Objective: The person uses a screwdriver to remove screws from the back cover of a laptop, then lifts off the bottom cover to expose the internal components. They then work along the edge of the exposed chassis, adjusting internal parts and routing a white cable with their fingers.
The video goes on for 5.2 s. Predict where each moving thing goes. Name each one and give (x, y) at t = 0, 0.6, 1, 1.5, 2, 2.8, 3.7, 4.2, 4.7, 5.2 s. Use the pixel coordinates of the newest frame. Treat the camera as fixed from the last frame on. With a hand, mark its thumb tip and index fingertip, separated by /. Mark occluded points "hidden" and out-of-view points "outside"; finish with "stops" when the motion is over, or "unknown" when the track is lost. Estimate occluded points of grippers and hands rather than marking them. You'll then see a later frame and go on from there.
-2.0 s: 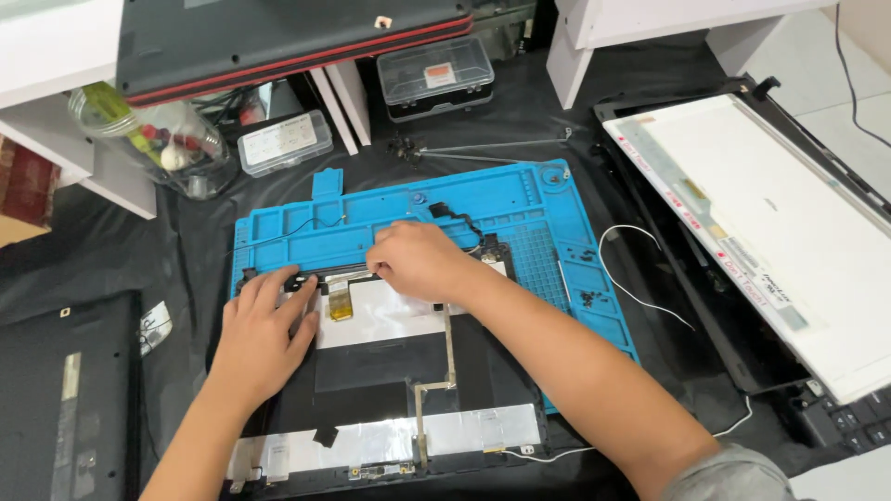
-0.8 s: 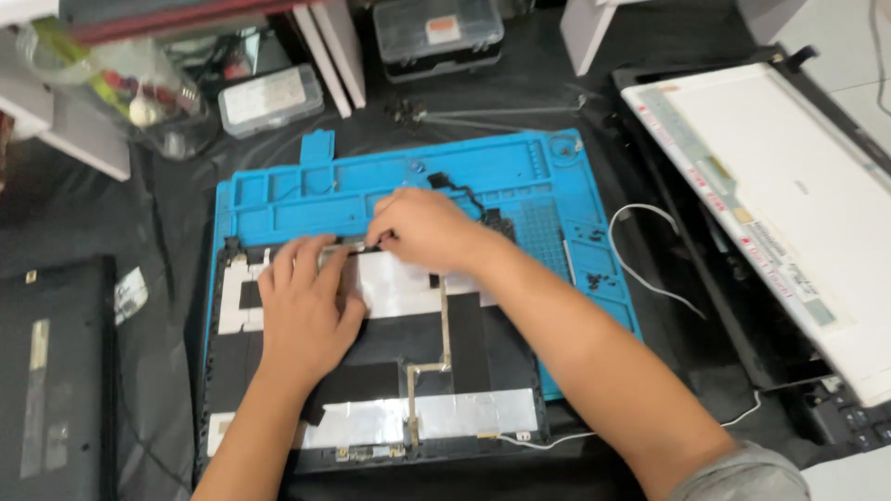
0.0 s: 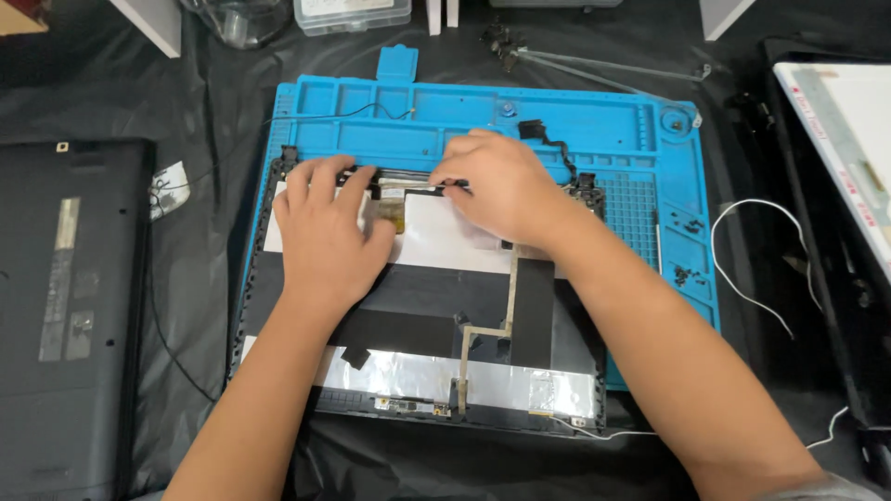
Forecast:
beige-wrapped laptop display and webcam cable: (515, 259) (511, 253) (507, 260) (509, 253) (506, 257) (510, 262) (513, 270) (511, 238) (500, 222) (497, 223)
left hand: (383, 223)/(369, 173) (407, 239)/(409, 186) (421, 245)/(417, 190) (426, 247)/(417, 190) (439, 249)/(419, 186) (414, 236)/(384, 176) (365, 214)/(366, 187) (368, 217)/(368, 181) (417, 257)/(440, 189) (463, 258)/(462, 194)
right hand: (447, 195)/(438, 186) (450, 191)/(444, 189) (447, 194)/(447, 197) (454, 192)/(446, 188) (455, 192)/(442, 190) (450, 202)/(435, 190) (455, 206)/(424, 194) (473, 182)/(465, 170) (487, 198)/(485, 188) (490, 190)/(483, 187)

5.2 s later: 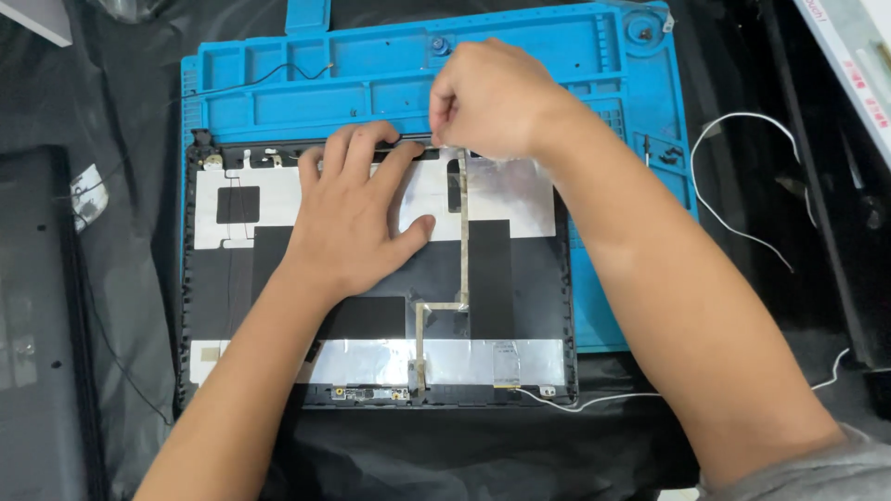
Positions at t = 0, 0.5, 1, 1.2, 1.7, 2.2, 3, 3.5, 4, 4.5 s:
beige-wrapped laptop display and webcam cable: (464, 178) (467, 182) (467, 187) (468, 186) (465, 183) (468, 186) (460, 194) (461, 198) stops
left hand: (429, 228)/(416, 151) (437, 223)/(418, 155) (438, 223)/(422, 158) (442, 224)/(421, 157) (439, 222)/(432, 157) (464, 210)/(454, 158) (480, 193)/(477, 149) (482, 193)/(483, 154) stops
right hand: (452, 137)/(443, 135) (454, 142)/(450, 130) (442, 148)/(443, 130) (440, 151)/(440, 124) (477, 144)/(469, 92) (514, 145)/(509, 120) (523, 145)/(513, 146) (519, 149)/(511, 144) (515, 144)/(507, 135) (509, 153)/(508, 128)

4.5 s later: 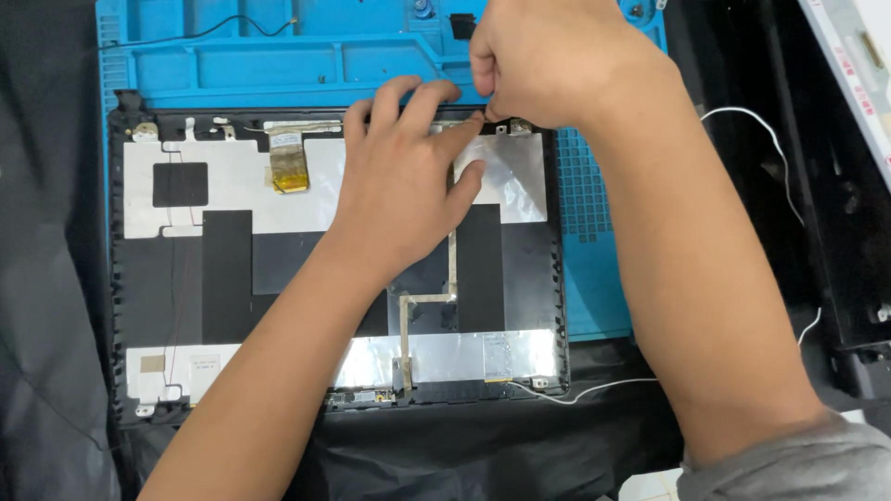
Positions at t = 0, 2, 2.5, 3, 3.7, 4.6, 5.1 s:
beige-wrapped laptop display and webcam cable: (452, 173) (458, 250) (456, 253) (453, 254) (459, 256) (473, 194) (473, 194)
left hand: (476, 166)/(477, 119) (481, 176)/(497, 117) (496, 192)/(501, 126) (497, 189)/(502, 120) (512, 196)/(502, 115) (379, 319)/(387, 294) (394, 382)/(388, 369)
right hand: (500, 113)/(499, 84) (530, 99)/(574, 59) unknown

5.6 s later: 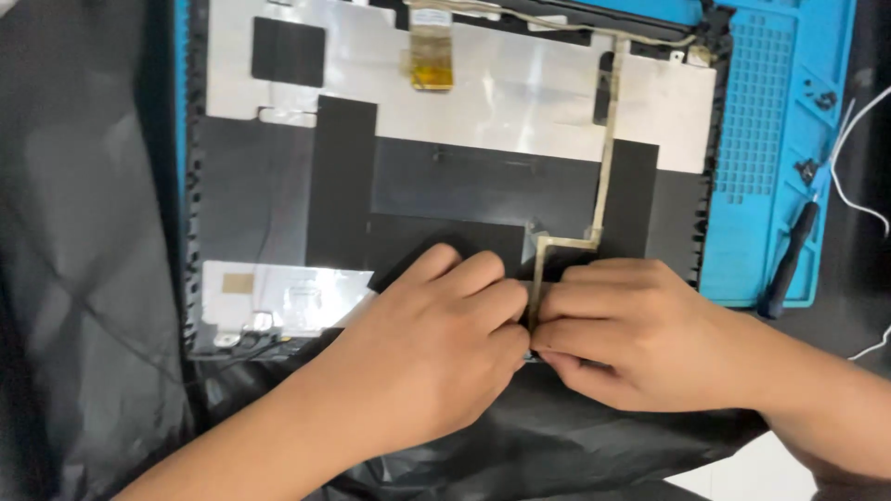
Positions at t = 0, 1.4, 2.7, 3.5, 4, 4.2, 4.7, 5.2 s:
beige-wrapped laptop display and webcam cable: (606, 160) (613, 179) stops
left hand: (509, 366)/(481, 368) (534, 351)/(510, 339) (524, 345)/(510, 335) (519, 353)/(508, 341) (506, 344)/(501, 336) (508, 342)/(499, 337) (509, 341)/(493, 337) (506, 342)/(489, 337)
right hand: (550, 359)/(545, 345) (551, 341)/(554, 331) (544, 341)/(547, 325) (534, 342)/(541, 332) (538, 341)/(545, 332) (533, 342)/(544, 332) (534, 340)/(542, 325) (534, 339)/(537, 322)

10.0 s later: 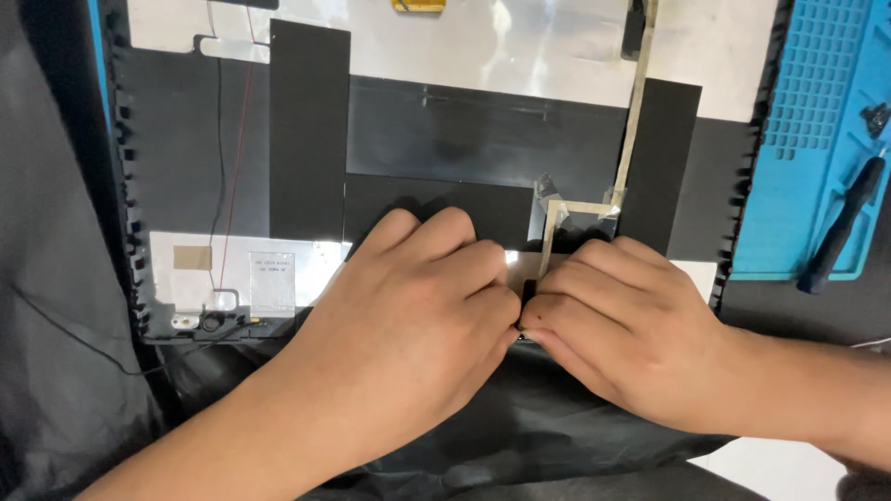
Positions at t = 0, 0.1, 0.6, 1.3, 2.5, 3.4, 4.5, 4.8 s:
beige-wrapped laptop display and webcam cable: (625, 153) (624, 154) (617, 157) (615, 158) (618, 156) (622, 160) (591, 133) (589, 135)
left hand: (505, 342)/(474, 342) (503, 344)/(473, 341) (504, 339)/(471, 342) (483, 374)/(477, 339) (476, 356)/(459, 348) (473, 345)/(452, 345) (382, 226)/(331, 224) (279, 177)/(231, 189)
right hand: (528, 332)/(537, 316) (528, 333)/(535, 316) (531, 336)/(532, 312) (533, 327)/(536, 297) stops

